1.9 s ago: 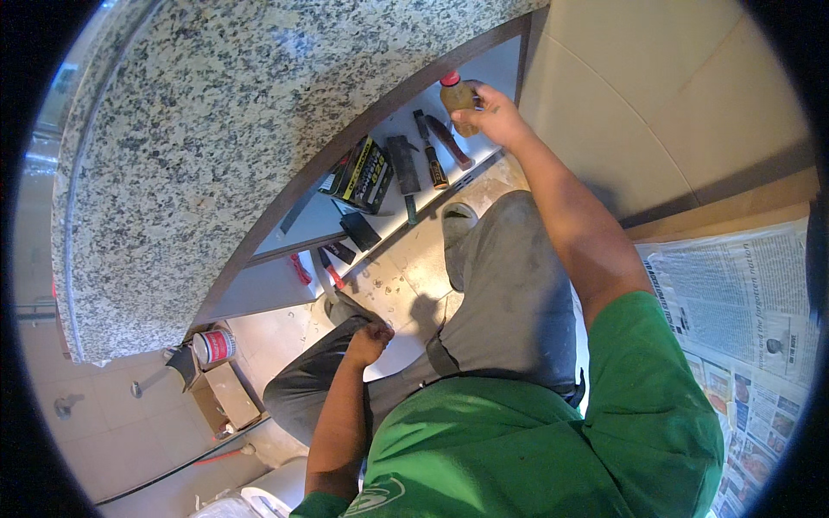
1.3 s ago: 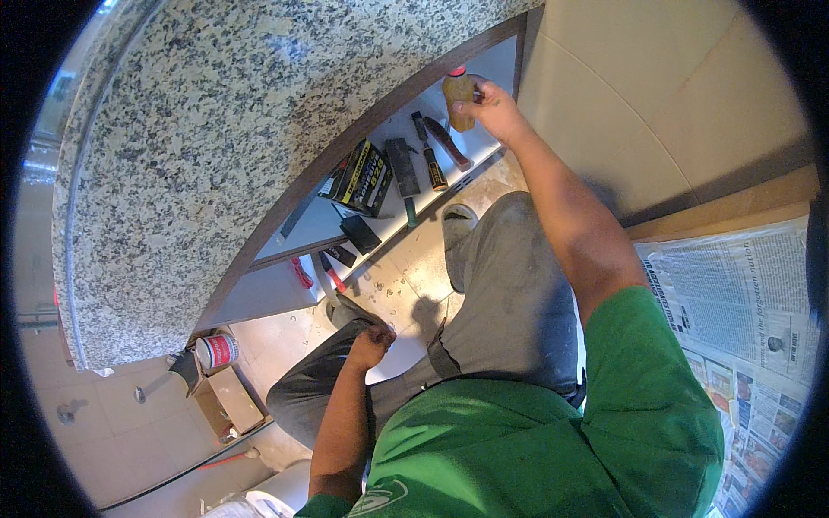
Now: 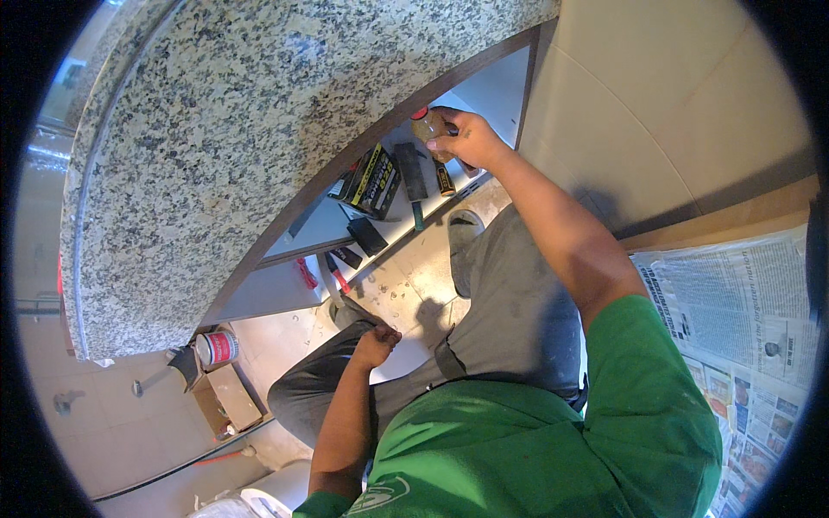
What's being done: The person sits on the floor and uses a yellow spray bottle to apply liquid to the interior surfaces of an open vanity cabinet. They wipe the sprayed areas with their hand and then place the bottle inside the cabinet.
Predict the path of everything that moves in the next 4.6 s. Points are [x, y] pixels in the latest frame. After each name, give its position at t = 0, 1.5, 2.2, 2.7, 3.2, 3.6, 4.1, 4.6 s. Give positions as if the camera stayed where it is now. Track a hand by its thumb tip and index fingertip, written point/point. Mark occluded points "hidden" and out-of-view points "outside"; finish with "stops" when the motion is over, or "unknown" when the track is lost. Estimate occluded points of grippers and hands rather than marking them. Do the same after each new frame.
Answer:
yellow liquid bottle with red cap: [433, 132] [472, 111] [481, 138] [515, 85] [498, 87] [517, 109] [534, 157] [545, 130]
right hand: [429, 146]/[425, 118] [466, 119]/[465, 98] [485, 141]/[477, 121] [523, 94]/[513, 66] [511, 96]/[499, 69] [523, 113]/[515, 92] [518, 174]/[535, 147] [568, 142]/[561, 109]

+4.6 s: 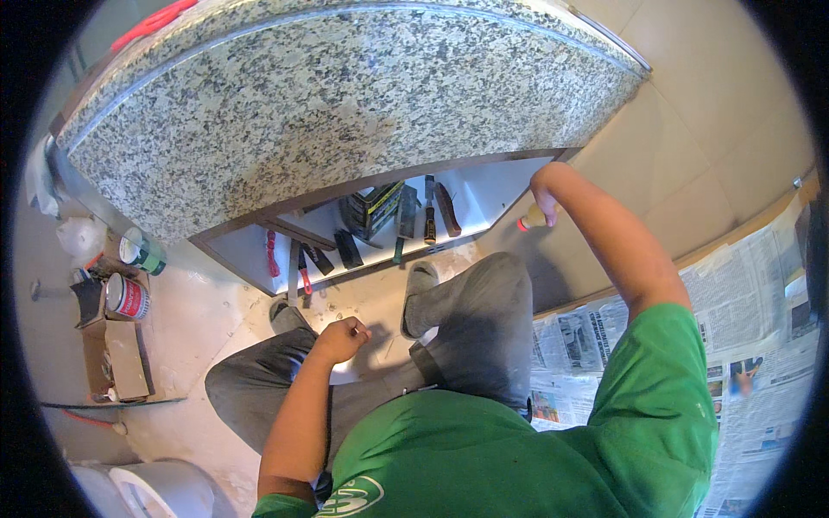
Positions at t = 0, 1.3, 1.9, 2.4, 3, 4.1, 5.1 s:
yellow liquid bottle with red cap: [539, 216] [549, 224] [552, 216] [556, 212] [525, 206] [524, 173] [526, 175]
left hand: [369, 335]/[361, 334] [369, 342]/[362, 337] [368, 339]/[361, 333] [369, 339]/[362, 335] [318, 331]/[313, 323] [224, 347]/[216, 343] [226, 346]/[217, 340]
right hand: [554, 228]/[553, 206] [556, 236]/[560, 215] [563, 227]/[560, 209] [565, 224]/[558, 208] [514, 201]/[520, 191] [516, 178]/[529, 177] [519, 181]/[537, 174]

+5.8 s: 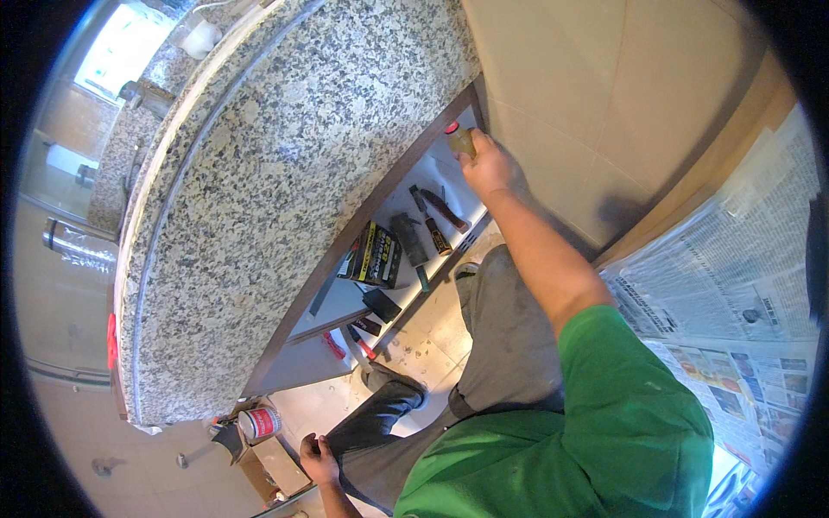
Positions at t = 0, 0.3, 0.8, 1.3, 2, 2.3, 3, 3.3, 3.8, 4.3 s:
yellow liquid bottle with red cap: [462, 145] [470, 138] [460, 148] [485, 205] [523, 211] [524, 208] [528, 202] [512, 212] [489, 197] [469, 153]
right hand: [463, 154]/[473, 132] [465, 150]/[477, 127] [457, 159]/[465, 136] [468, 210]/[472, 202] [515, 227]/[523, 213] [518, 225]/[528, 208] [524, 210]/[527, 196] [501, 215]/[501, 208] [482, 202]/[479, 183] [462, 167]/[474, 141]

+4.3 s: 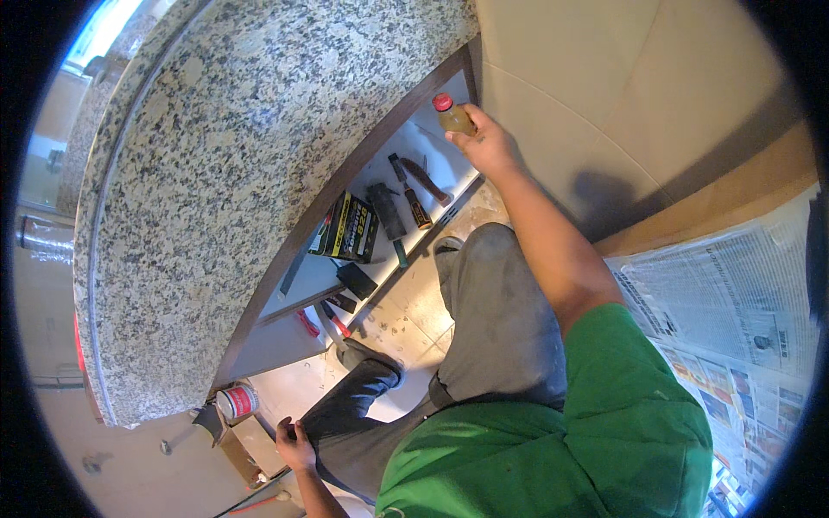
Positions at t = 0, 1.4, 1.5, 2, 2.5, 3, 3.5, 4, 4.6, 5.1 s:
yellow liquid bottle with red cap: [456, 122] [451, 113] [455, 110] [431, 129] [421, 143] [411, 152] [414, 149] [452, 112] [428, 128] [401, 154]
right hand: [447, 137]/[462, 109] [441, 124]/[449, 104] [445, 120]/[454, 101] [420, 144]/[422, 119] [412, 161]/[413, 137] [413, 166]/[410, 142] [409, 167]/[407, 145] [447, 115]/[453, 101] [435, 139]/[443, 113] [412, 165]/[417, 146]

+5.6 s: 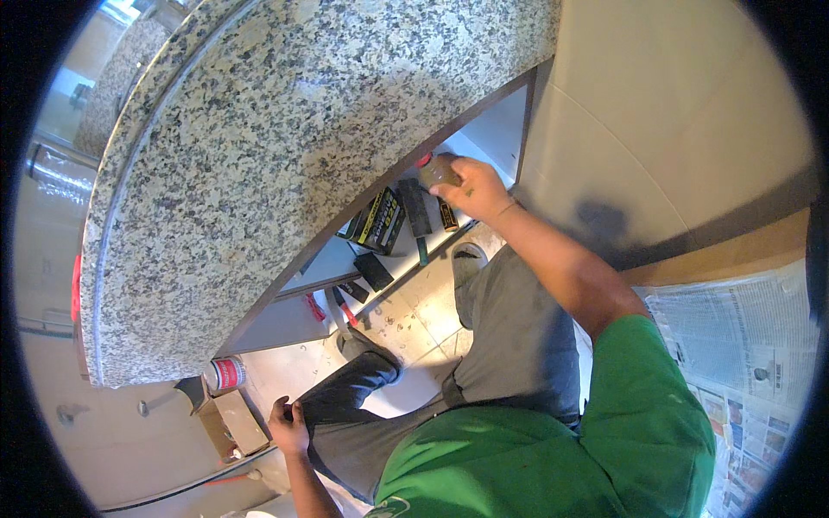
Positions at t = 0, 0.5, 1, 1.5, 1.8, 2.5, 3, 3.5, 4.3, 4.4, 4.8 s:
yellow liquid bottle with red cap: [439, 174] [491, 151] [474, 165] stops
left hand: [295, 404]/[287, 401] [298, 405]/[290, 402] [302, 404]/[293, 402] [299, 404]/[291, 397] [290, 409]/[286, 405] [285, 382]/[306, 378] [324, 374]/[350, 383] [375, 361]/[386, 363] [388, 360]/[387, 357] [393, 362]/[389, 356] [392, 360]/[397, 366]
right hand: [436, 193]/[450, 175] [484, 161]/[489, 147] [473, 169]/[482, 155] [497, 187]/[498, 183] [471, 196]/[483, 202] [461, 285]/[472, 277] [462, 290]/[470, 282] [456, 292]/[468, 283] [449, 297]/[463, 289] stops

